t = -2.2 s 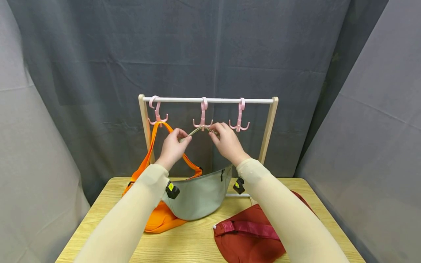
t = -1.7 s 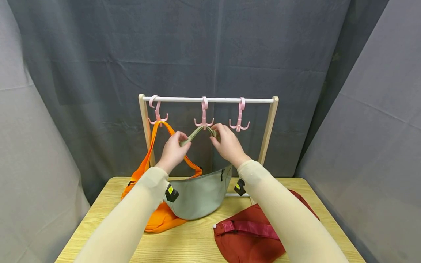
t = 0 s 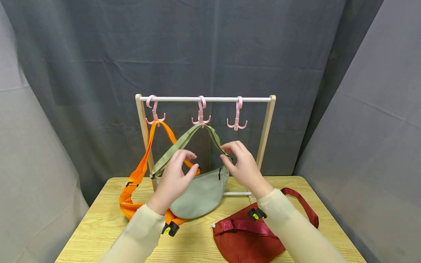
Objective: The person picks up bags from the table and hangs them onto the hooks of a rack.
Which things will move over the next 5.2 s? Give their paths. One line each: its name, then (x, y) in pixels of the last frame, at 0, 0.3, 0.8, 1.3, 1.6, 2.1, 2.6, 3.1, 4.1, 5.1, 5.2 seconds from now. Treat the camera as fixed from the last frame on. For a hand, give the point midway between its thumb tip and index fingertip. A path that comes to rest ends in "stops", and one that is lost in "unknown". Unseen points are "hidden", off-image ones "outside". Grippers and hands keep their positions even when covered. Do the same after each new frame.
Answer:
left hand: (204, 161) (206, 168) (213, 181) (214, 191) (217, 199) (227, 209) (231, 214) (233, 218) (237, 223) (230, 225) (231, 225)
right hand: (227, 152) (231, 160) (240, 173) (248, 190) (252, 197) (254, 205) (253, 212) (254, 218) (255, 225) stops

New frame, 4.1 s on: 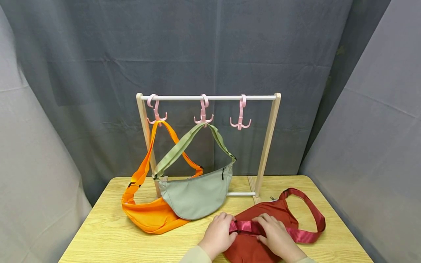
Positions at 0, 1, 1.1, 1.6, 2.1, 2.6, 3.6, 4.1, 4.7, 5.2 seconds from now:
left hand: (241, 225) (234, 226) (234, 226) (233, 225) (233, 225) (233, 224) (237, 226) (250, 220) (255, 220) (252, 223)
right hand: (259, 226) (260, 228) (260, 228) (261, 228) (262, 230) (268, 230) (273, 226) (267, 221) (259, 223) (253, 226)

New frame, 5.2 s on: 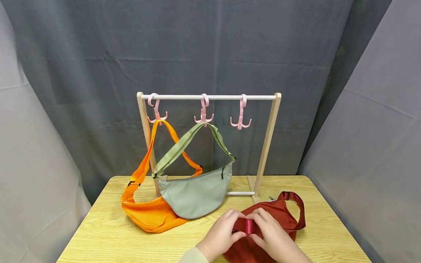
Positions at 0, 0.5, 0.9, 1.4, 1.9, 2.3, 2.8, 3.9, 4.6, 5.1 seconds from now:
dark red shoulder bag: (257, 234) (257, 234) (257, 233) (256, 234) (255, 234) (255, 234) (254, 234) (252, 234) (250, 235) (249, 235)
left hand: (251, 222) (249, 224) (248, 223) (243, 220) (238, 218) (233, 217) (230, 216) (229, 212) (226, 208) (225, 205)
right hand: (253, 226) (251, 227) (251, 225) (255, 221) (259, 219) (261, 220) (265, 219) (265, 213) (265, 209) (263, 205)

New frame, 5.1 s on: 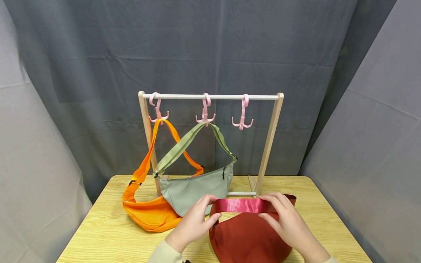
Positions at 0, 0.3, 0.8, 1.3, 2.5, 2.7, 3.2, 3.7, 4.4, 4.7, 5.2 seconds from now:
dark red shoulder bag: (250, 236) (249, 236) (248, 236) (247, 236) (245, 236) (244, 236) (243, 236) (240, 236) (236, 238) (233, 238) (226, 238)
left hand: (226, 205) (225, 203) (224, 200) (223, 198) (219, 187) (218, 186) (216, 186) (214, 185) (215, 183) (214, 180) (213, 174)
right hand: (265, 205) (265, 203) (265, 199) (263, 198) (260, 182) (259, 180) (258, 179) (261, 178) (259, 170) (258, 165) (258, 156)

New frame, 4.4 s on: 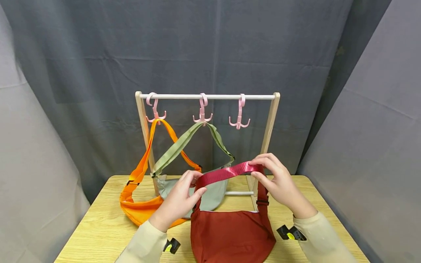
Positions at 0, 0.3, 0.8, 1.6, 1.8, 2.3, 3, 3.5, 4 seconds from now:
dark red shoulder bag: (232, 237) (230, 237) (223, 237) (218, 233) (217, 232) (217, 228) (218, 224) (217, 220) (217, 220)
left hand: (212, 182) (211, 179) (210, 173) (209, 164) (209, 161) (211, 156) (212, 148) (212, 144) (212, 143)
right hand: (256, 169) (255, 165) (254, 155) (252, 143) (253, 141) (255, 134) (254, 126) (253, 122) (250, 120)

